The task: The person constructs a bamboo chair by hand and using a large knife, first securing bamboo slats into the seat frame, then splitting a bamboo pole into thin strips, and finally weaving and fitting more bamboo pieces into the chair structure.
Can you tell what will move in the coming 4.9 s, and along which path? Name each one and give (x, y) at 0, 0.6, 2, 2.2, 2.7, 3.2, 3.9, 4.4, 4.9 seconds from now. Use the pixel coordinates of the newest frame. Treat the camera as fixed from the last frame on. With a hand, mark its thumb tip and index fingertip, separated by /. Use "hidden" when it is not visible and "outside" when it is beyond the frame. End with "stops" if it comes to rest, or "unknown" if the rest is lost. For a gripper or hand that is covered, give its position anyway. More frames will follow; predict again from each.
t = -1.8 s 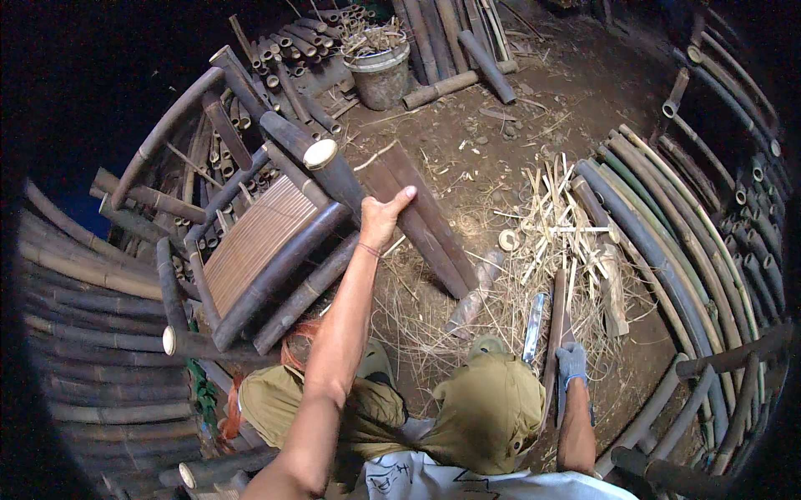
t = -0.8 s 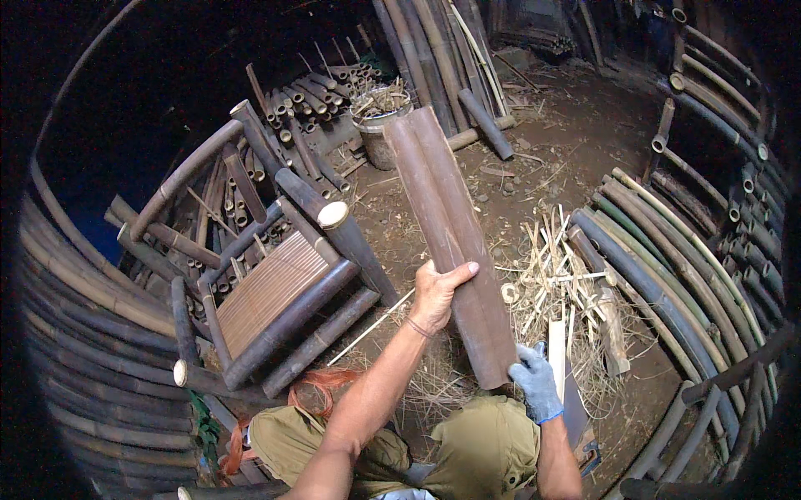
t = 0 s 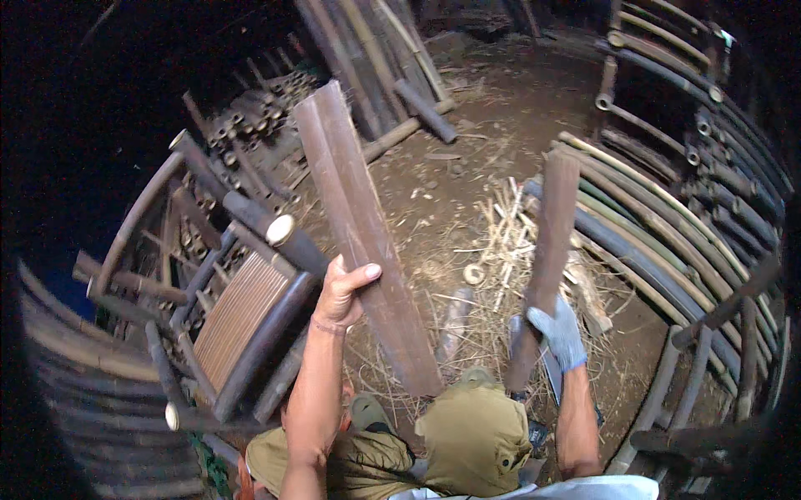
bamboo slat: (363, 237) (410, 223) (388, 273) (390, 284) (390, 281) (394, 279) (399, 277) (393, 252) (392, 245)
curved bamboo slab: (548, 262) (472, 218) (558, 346) stops
large knife: (518, 335) (518, 335) (518, 335) (508, 348) (512, 352) (449, 324) (414, 303) (445, 334) (499, 345)
left hand: (382, 268)/(387, 244) (420, 271)/(429, 240) (393, 275)/(382, 259) (380, 267)/(365, 247) (374, 234)/(371, 235) (373, 232)/(371, 229) (384, 237)/(378, 236) (362, 213)/(357, 208) (356, 189)/(354, 181)
right hand: (530, 316)/(536, 299) (497, 278)/(466, 227) (545, 356)/(557, 341) (509, 380)/(522, 367) (516, 383)/(533, 370) (494, 372)/(496, 346) (447, 341)/(448, 335) (468, 361)/(475, 361) (531, 396)/(534, 391)

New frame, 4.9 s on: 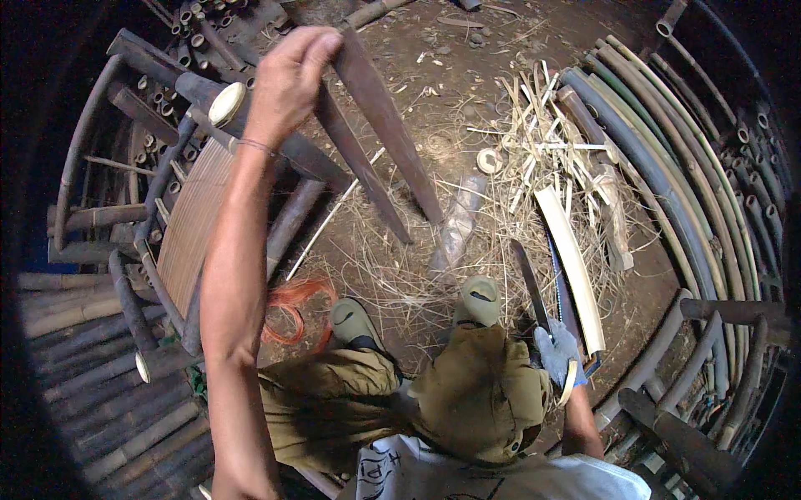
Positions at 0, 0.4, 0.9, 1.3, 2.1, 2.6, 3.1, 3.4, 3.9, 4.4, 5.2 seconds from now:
bamboo slat: (386, 119) (375, 57) (339, 180) (356, 138) (420, 140) (451, 183) (454, 183) (454, 189) (454, 190) (456, 188) (466, 167)
large knife: (532, 290) (546, 302) (543, 313) (550, 312) (567, 247) (476, 176) (490, 174) (469, 190) (451, 193) (465, 198) (484, 170)
split bamboo piece: (363, 169) (369, 145) (315, 192) (340, 182) (430, 119) stops
left hand: (328, 36)/(327, 27) (279, 39)/(274, 33) (263, 134)/(263, 127) (285, 75)/(286, 72) (400, 100)/(398, 77) (447, 178)/(440, 153) (445, 184)/(438, 156) (454, 195)/(447, 174) (445, 200)/(442, 181) (451, 197)/(443, 175) outside
right hand: (540, 330)/(543, 323) (546, 340)/(548, 337) (540, 349)/(540, 348) (546, 344)/(550, 339) (554, 317)/(566, 291) (503, 276)/(511, 236) (517, 286)/(523, 246) (496, 291)/(505, 251) (488, 297)/(505, 258) (494, 290)/(507, 258) (513, 257)/(514, 249)

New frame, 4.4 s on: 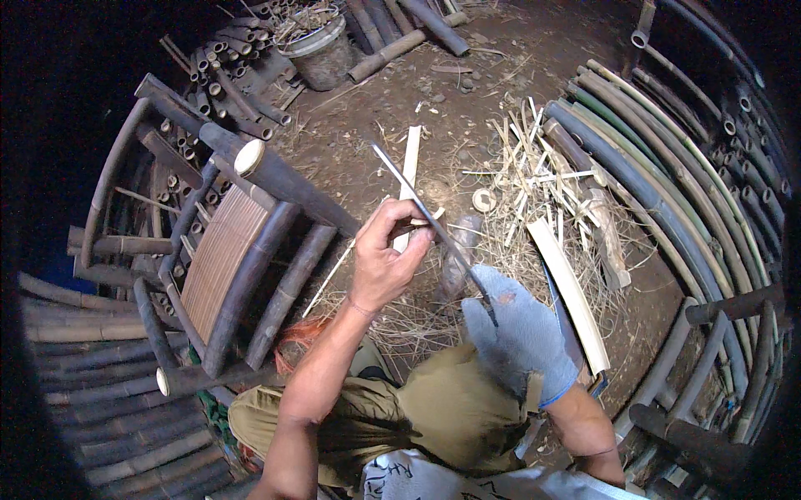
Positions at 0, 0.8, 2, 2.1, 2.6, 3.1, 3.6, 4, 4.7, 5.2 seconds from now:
bamboo slat: (431, 224) (433, 205) (425, 168) (441, 170) (438, 170) (417, 173) (435, 173) (396, 165) (348, 184) (417, 259)
large knife: (438, 231) (449, 206) (459, 228) (469, 228) (460, 252) (521, 308) (577, 281) (540, 173) (348, 273) (469, 77)
split bamboo piece: hidden hidden (413, 188) (426, 190) (412, 204) (399, 200) (407, 179) stops
left hand: (427, 231)/(419, 213) (437, 52)/(426, 65) (431, 112)/(418, 103) (439, 109)/(426, 104) (429, 106)/(415, 104) (409, 121)/(399, 112) (439, 199)/(437, 193) (395, 209)/(402, 204) (352, 313)/(362, 313) (366, 411)/(370, 383)
right hand: (467, 306)/(479, 279) (477, 275)/(482, 270) (474, 261)/(484, 258) (480, 263)/(490, 260) (480, 293)/(489, 288) (528, 350)/(534, 348) (561, 338)/(572, 320) (541, 237)/(560, 209) (399, 311)/(437, 286) (518, 144)/(543, 156)

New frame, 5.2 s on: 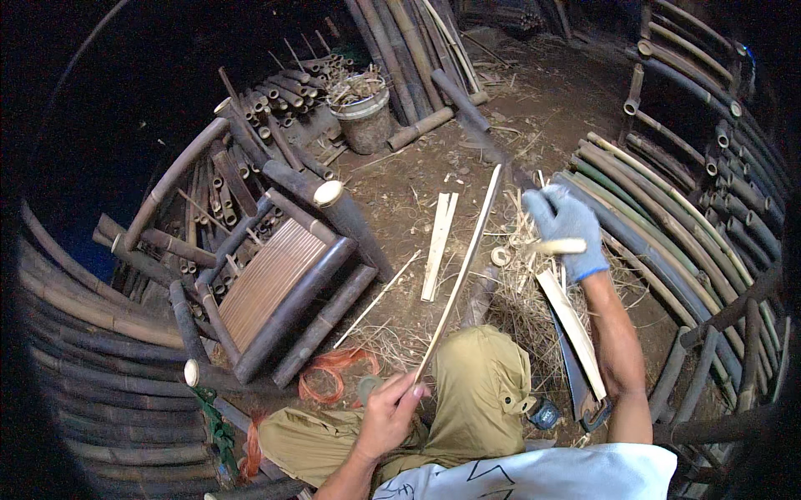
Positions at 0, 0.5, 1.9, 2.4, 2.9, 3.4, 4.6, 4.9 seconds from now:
bamboo slat: (466, 269) (457, 220) (500, 224) (457, 218) (470, 214) (449, 249) (312, 303) (443, 264)
large knife: (501, 156) (437, 274) (509, 163) (470, 205) (448, 230) (528, 135) (428, 161) (472, 130)
left hand: (418, 385)/(423, 364) (447, 295)/(461, 315) (472, 321)/(473, 288) (430, 279)/(457, 282) (442, 287)/(458, 267) (407, 337)/(427, 321) (381, 252)/(381, 238) (425, 260)/(435, 233)
right hand: (529, 197)/(545, 207) (477, 309)/(500, 293) (530, 210)/(543, 211) (510, 237)/(526, 229) (490, 252)/(514, 238) (545, 185)/(558, 184) (451, 209)/(466, 229) (452, 185)/(459, 199)

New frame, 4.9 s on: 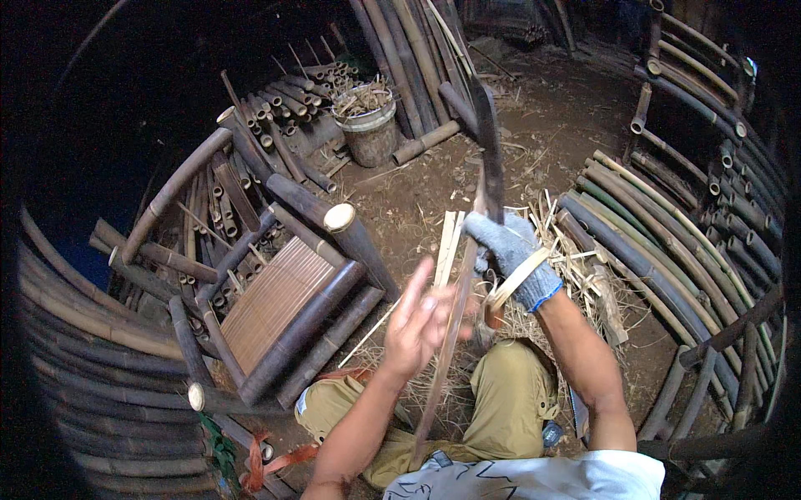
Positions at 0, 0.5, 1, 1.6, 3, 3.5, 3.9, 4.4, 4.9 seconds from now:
bamboo slat: (458, 302) (426, 258) (441, 294) (433, 249) (469, 301) (440, 286) (481, 278) (473, 299) (486, 305)
large knife: (491, 162) (411, 309) (453, 234) (414, 278) (491, 200) (460, 230) (476, 227) (534, 174) (553, 172)
left hand: (441, 301)/(450, 271) (419, 341)/(421, 321) (417, 391)/(416, 366) (422, 325)/(426, 299) (409, 403)/(430, 382) (419, 347)/(432, 333) (461, 339)/(466, 318) (434, 386)/(441, 366) (427, 374)/(433, 374)
right hand: (469, 221)/(474, 234) (454, 327)/(485, 313) (491, 255)/(514, 249) (454, 313)/(481, 303) (516, 239)/(540, 234) (497, 269)/(515, 260) (498, 268)/(521, 264) (548, 221)/(546, 231) (529, 204)/(526, 210)

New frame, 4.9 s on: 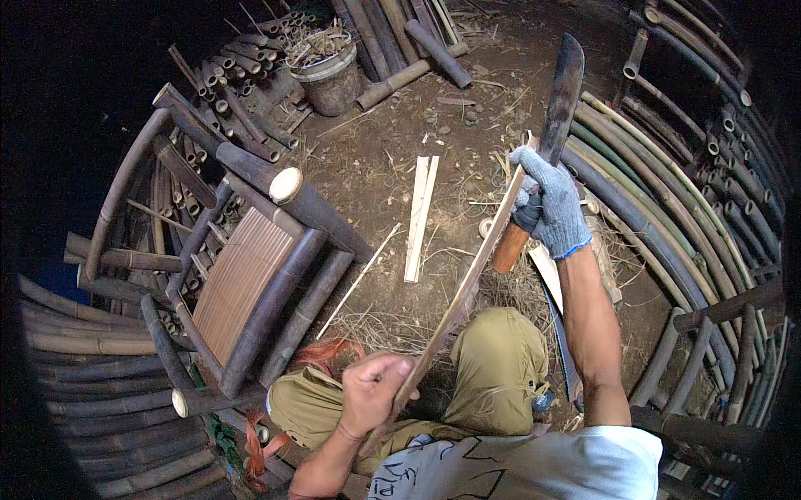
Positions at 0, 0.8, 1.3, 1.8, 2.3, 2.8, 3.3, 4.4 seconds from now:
bamboo slat: (471, 282) (291, 113) (173, 212) (233, 224) (223, 255) (212, 276) (227, 262) (226, 246)
large knife: (557, 119) (533, 204) (497, 242) hidden hidden hidden hidden hidden
left hand: (406, 364)/(412, 361) (356, 158)/(342, 139) (168, 225)/(172, 236) (216, 251)/(220, 260) (217, 253)/(222, 271) (207, 274)/(206, 290) (224, 265)/(226, 269) (207, 257)/(212, 272)
right hand: (523, 155)/(519, 162) (536, 240)/(544, 246) (472, 185)/(476, 165) (305, 172)/(315, 162) (311, 169)/(318, 158) (297, 176)/(303, 167) (298, 175)/(304, 167) (319, 166)/(326, 157)

